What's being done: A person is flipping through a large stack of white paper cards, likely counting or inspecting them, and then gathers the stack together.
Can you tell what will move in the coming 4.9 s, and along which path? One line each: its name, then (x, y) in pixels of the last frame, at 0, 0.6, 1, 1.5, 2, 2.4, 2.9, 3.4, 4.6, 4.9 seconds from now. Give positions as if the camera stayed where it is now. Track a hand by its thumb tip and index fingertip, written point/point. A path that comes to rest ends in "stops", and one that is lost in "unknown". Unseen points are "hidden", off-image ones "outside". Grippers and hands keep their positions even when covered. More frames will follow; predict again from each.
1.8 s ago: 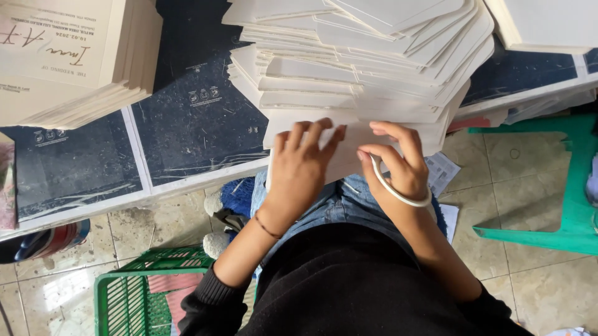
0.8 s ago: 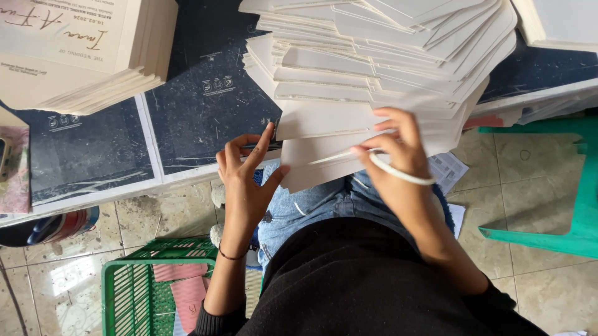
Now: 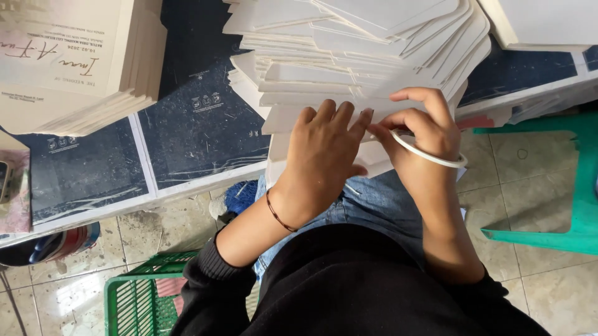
stack of white die-cut paper cards: (360, 63) (364, 62) (361, 66) (362, 64) (359, 65) (359, 67) (357, 69) (349, 78) (355, 69) (358, 59)
thin roll of white tape: (429, 149) (404, 155) (397, 165) (399, 185) (399, 172) (395, 173) (381, 178) (325, 187) (424, 160) (410, 165)
left hand: (359, 176)/(366, 115) (317, 103)/(356, 83) (332, 152)/(346, 132) (322, 157)/(361, 130) (330, 151)/(357, 109) (287, 156)/(290, 108) (244, 153)/(197, 117) (265, 178)/(227, 136) (350, 155)/(362, 100) (312, 91)/(363, 69)
right hand: (369, 122)/(385, 127) (363, 124)/(372, 131) (357, 135)/(363, 137) (358, 155)/(361, 156) (361, 143)/(367, 142) (359, 144)/(364, 143) (337, 150)/(330, 143) (280, 176)/(280, 175) (369, 131)/(384, 136) (372, 122)/(377, 124)

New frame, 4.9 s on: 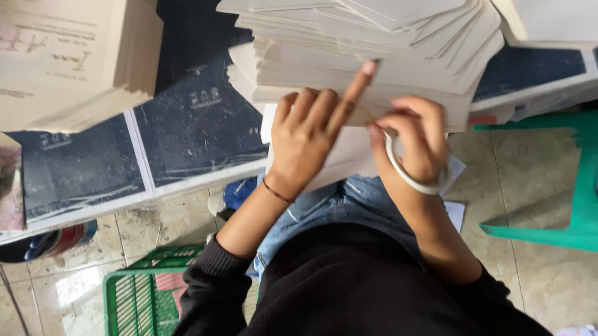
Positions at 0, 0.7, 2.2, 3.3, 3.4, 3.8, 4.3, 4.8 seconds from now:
stack of white die-cut paper cards: (363, 56) (357, 65) (361, 63) (357, 62) (359, 66) (359, 74) (359, 72) (362, 64)
thin roll of white tape: (414, 166) (388, 176) (417, 166) (397, 189) (389, 188) (330, 187) (392, 170) (415, 170)
left hand: (314, 88)/(368, 66) (299, 147)/(318, 129) (353, 161)/(360, 110) (312, 156)/(337, 140) (284, 153)/(304, 135) (266, 175)/(252, 135) (276, 176)/(254, 135) (353, 170)/(354, 119)
right hand: (376, 122)/(381, 124) (344, 152)/(346, 140) (366, 138)/(378, 142) (351, 156)/(351, 158) (337, 162)/(338, 154) (284, 177)/(286, 176) (345, 154)/(358, 155) (362, 145)/(380, 148)

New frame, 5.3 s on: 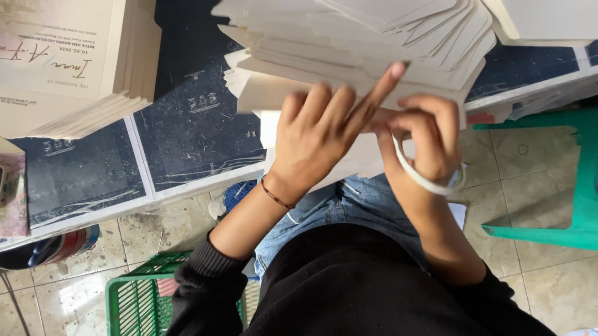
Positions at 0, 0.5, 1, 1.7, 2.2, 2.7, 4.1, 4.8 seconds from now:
stack of white die-cut paper cards: (357, 51) (350, 67) (349, 71) (352, 73) (355, 67) (355, 65) (351, 80) (358, 67)
thin roll of white tape: (427, 168) (403, 162) (380, 186) (346, 186) (400, 166) (406, 156) (381, 193) (426, 168)
left hand: (351, 86)/(395, 72) (317, 157)/(332, 138) (278, 161)/(292, 134) (274, 177)/(256, 139) (330, 171)/(329, 129) (319, 126)/(350, 98) (287, 196)/(264, 164) (325, 127)/(373, 88)
right hand: (385, 116)/(392, 126) (362, 137)/(363, 134) (333, 162)/(334, 160) (301, 168)/(306, 165) (357, 154)/(367, 153) (361, 133)/(371, 137) (332, 181)/(342, 178) (377, 132)/(386, 141)

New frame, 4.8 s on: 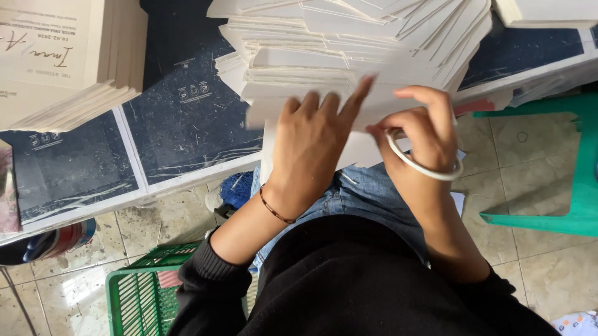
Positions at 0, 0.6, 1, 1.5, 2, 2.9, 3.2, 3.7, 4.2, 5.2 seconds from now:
stack of white die-cut paper cards: (353, 51) (349, 54) (348, 59) (349, 59) (351, 58) (352, 54) (353, 32) (351, 46) (347, 49) (348, 41)
thin roll of white tape: (424, 157) (393, 174) (349, 193) (335, 205) (403, 167) (418, 140) (441, 138) (392, 152) (333, 175) (397, 150)
left hand: (321, 116)/(369, 73) (321, 161)/(340, 140) (274, 176)/(277, 144) (276, 185)/(258, 155) (311, 175)/(304, 134) (347, 139)/(344, 85) (308, 56)/(387, 27) (321, 142)/(339, 119) (260, 154)/(253, 116) (297, 156)/(260, 106)
right hand: (373, 120)/(383, 129) (352, 145)/(353, 145) (306, 185)/(306, 179) (288, 189)/(283, 169) (358, 154)/(369, 154) (358, 122)/(369, 123) (386, 84)/(399, 90) (351, 122)/(354, 122) (288, 166)/(286, 161) (350, 134)/(360, 134)

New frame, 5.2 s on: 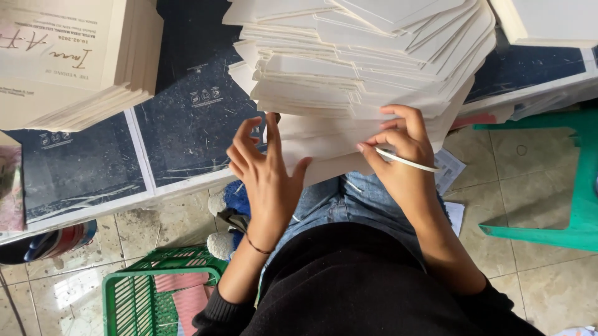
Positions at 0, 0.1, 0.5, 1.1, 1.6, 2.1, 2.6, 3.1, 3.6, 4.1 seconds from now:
stack of white die-cut paper cards: (363, 54) (364, 55) (364, 61) (361, 66) (362, 74) (362, 69) (367, 63) (364, 59) (362, 59) (361, 71)
thin roll of white tape: (406, 161) (405, 159) (409, 166) (383, 193) (334, 202) (391, 188) (416, 182) (410, 170) (406, 191) (339, 201)
left hand: (306, 164)/(274, 114) (309, 164)/(273, 117) (319, 174)/(334, 147) (275, 164)/(280, 128) (277, 190)/(256, 153) (282, 191)/(257, 157) (358, 181)/(361, 130) (333, 139)/(350, 121) (336, 165)/(353, 146) (273, 189)/(262, 153)
right hand: (360, 144)/(370, 145) (361, 146)/(371, 145) (363, 146)/(371, 145) (335, 173)/(337, 170) (288, 192)/(291, 190) (346, 173)/(359, 172) (370, 158)/(383, 160) (367, 144)/(375, 145) (361, 158)/(367, 162) (293, 194)/(294, 193)

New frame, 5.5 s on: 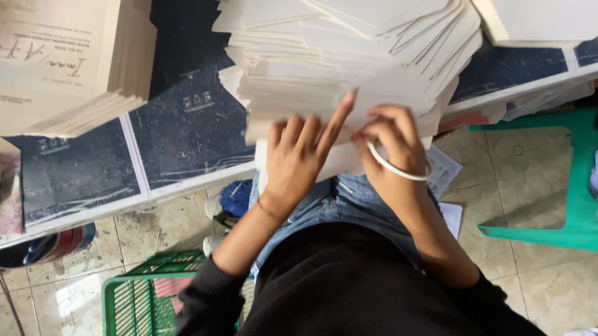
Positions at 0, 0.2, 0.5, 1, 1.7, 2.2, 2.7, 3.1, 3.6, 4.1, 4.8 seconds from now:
stack of white die-cut paper cards: (350, 63) (345, 64) (348, 69) (358, 57) outside outside outside outside outside (358, 7) (384, 43)
thin roll of white tape: (400, 161) (396, 166) (393, 195) (464, 185) (492, 80) (488, 23) outside (595, 7) (595, 80) outside outside
left hand: (318, 116)/(348, 96) (311, 167)/(329, 150) (326, 165)/(341, 147) (333, 141)/(377, 131) outside outside outside outside outside (170, 30)/outside (233, 68)/outside
right hand: (357, 134)/(364, 136) (354, 144)/(358, 140) (348, 165)/(351, 166) (434, 148)/(435, 149) (486, 39)/(501, 34) outside outside outside (533, 34)/outside (504, 45)/outside (495, 75)/outside

